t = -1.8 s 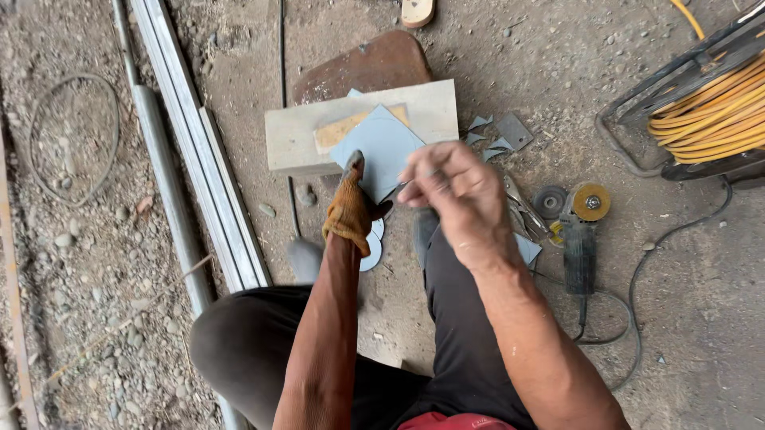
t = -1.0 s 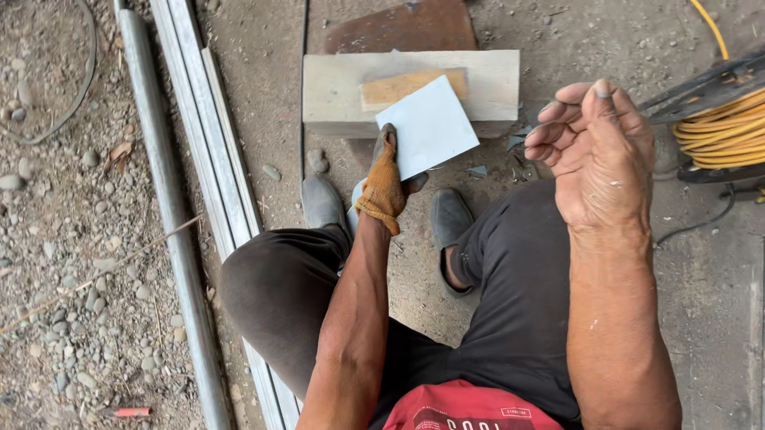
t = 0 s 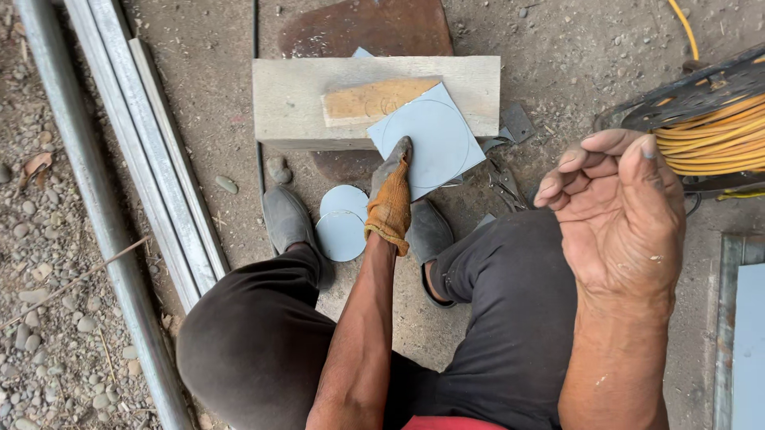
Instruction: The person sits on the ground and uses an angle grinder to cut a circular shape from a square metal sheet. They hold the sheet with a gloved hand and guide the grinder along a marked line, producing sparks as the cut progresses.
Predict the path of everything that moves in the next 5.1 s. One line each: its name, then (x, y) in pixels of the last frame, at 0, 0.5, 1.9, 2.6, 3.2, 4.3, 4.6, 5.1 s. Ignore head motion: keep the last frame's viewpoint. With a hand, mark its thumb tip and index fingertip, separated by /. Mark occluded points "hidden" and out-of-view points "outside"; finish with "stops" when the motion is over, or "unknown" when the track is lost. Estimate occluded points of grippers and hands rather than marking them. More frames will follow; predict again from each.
square metal sheet with marked circle: (426, 141) (442, 132) (467, 121) stops
angle grinder with yellow disc: hidden hidden (594, 233) (629, 248) outside outside outside outside
left hand: (413, 119)/(425, 133) (419, 113)/(440, 139) (404, 166)/(438, 181) (412, 223)/(417, 188) outside outside/(676, 379) (619, 428)/(637, 342) outside/(636, 376)
right hand: (654, 155)/(603, 169) (697, 165)/(646, 177) (588, 244)/(615, 244) (613, 238)/(611, 218) outside outside outside outside

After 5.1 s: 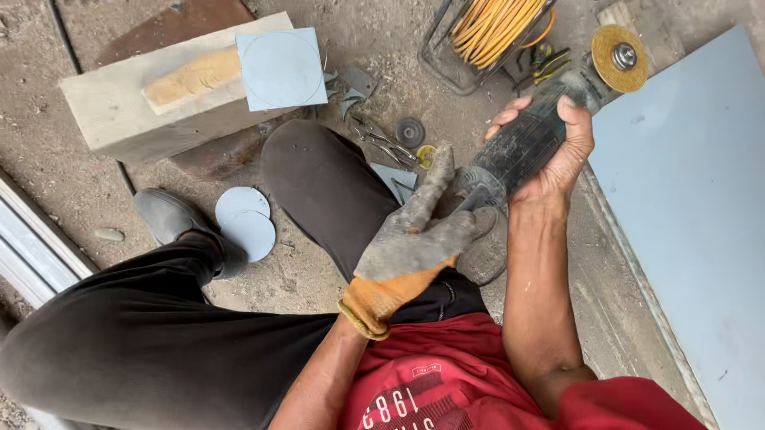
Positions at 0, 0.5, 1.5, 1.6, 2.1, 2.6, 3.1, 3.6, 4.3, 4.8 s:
square metal sheet with marked circle: (282, 69) (282, 69) (282, 69) (282, 69) (282, 69) (291, 70) (298, 89) stops
angle grinder with yellow disc: (540, 125) (535, 137) (560, 133) (561, 136) (548, 128) (411, 96) (395, 92) (389, 94) (388, 101) (390, 102)
left hand: (462, 229)/(446, 170) (451, 223)/(437, 159) (485, 211)/(467, 154) (491, 208)/(465, 139) (233, 102)/(246, 125) (283, 77)/(279, 88) (285, 98)/(296, 119) (291, 96)/(308, 116) (288, 93)/(304, 114) (290, 99)/(306, 121)
right hand: (570, 102)/(538, 96) (552, 110)/(545, 112) (586, 121)/(564, 113) (595, 120)/(571, 114) (542, 124)/(543, 107) (395, 113)/(400, 105) (377, 106)/(387, 101) (370, 109)/(385, 89) (367, 113)/(385, 100) (370, 116)/(390, 101)

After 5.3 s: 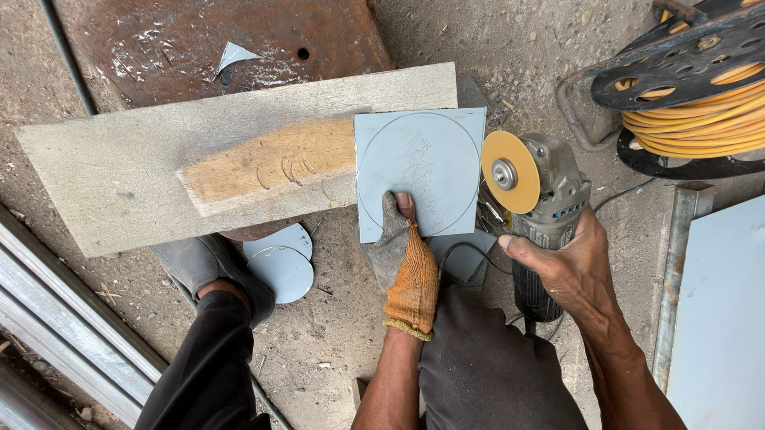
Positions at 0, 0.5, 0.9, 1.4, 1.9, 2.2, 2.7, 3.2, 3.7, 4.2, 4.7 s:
angle grinder with yellow disc: (544, 225) (545, 238) (545, 237) (544, 235) (543, 240) (546, 238) (550, 236) (548, 232) stops
left hand: (406, 195)/(405, 198) (402, 192)/(413, 212) (404, 192)/(410, 212) (405, 194)/(412, 214) (405, 196)/(414, 210) (406, 197)/(416, 211) (413, 198)/(417, 210) (404, 192)/(413, 205) (404, 198)/(409, 202) (398, 203)/(407, 198) (402, 200)/(408, 196)

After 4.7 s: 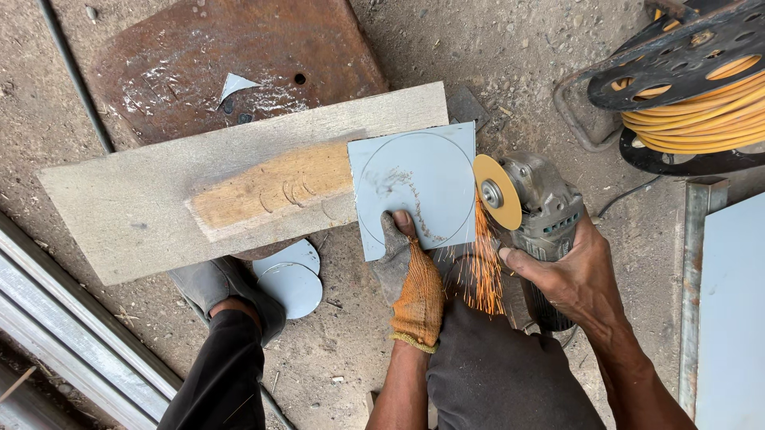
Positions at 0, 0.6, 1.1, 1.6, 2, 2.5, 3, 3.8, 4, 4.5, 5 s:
left hand: (403, 212)/(410, 208) (410, 212)/(424, 214) (411, 208)/(425, 211) (412, 208)/(424, 213) (408, 207)/(421, 214) (408, 209)/(430, 218) (412, 210)/(425, 210) (413, 214)/(426, 216) (411, 214)/(424, 218) (409, 213)/(421, 218) (413, 215)/(426, 224)

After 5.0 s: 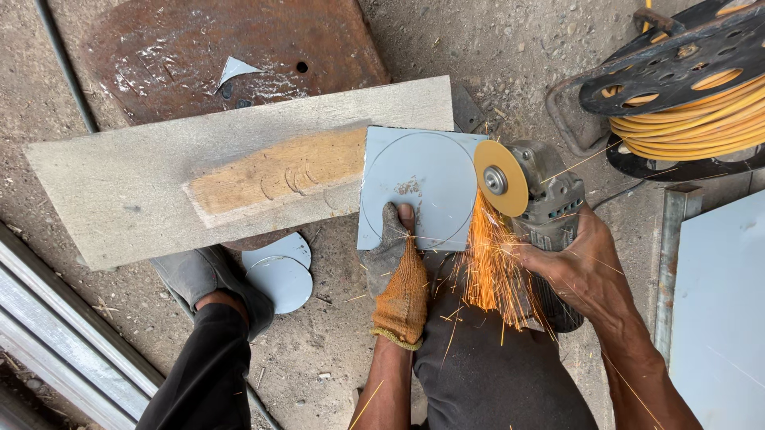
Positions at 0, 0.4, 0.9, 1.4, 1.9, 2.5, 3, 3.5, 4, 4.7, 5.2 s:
left hand: (408, 209)/(421, 220) (406, 207)/(418, 219) (408, 207)/(423, 213) (411, 204)/(422, 205) (410, 205)/(419, 208) (411, 206)/(417, 212) (408, 207)/(414, 213) (403, 206)/(409, 204) (406, 203)/(413, 203) stops
right hand: (514, 252)/(537, 209) (507, 260)/(532, 212) (507, 255)/(530, 213) (521, 257)/(540, 210) (522, 252)/(542, 199) (522, 249)/(543, 198) (520, 245)/(539, 191) (518, 245)/(545, 193) (522, 250)/(543, 194) (521, 252)/(549, 200) (521, 253)/(550, 204)

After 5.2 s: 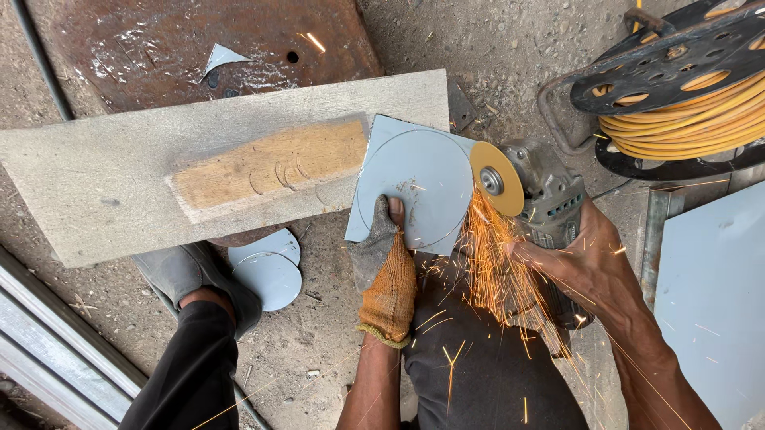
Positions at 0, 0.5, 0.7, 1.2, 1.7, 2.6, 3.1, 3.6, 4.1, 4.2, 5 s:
right hand: (512, 251)/(540, 203) (518, 254)/(536, 202) (519, 252)/(536, 199) (516, 248)/(542, 185) (515, 239)/(532, 193) (527, 256)/(544, 198) (523, 248)/(543, 189) (521, 252)/(542, 189) (520, 253)/(544, 188) (517, 252)/(542, 186) (516, 245)/(537, 184)

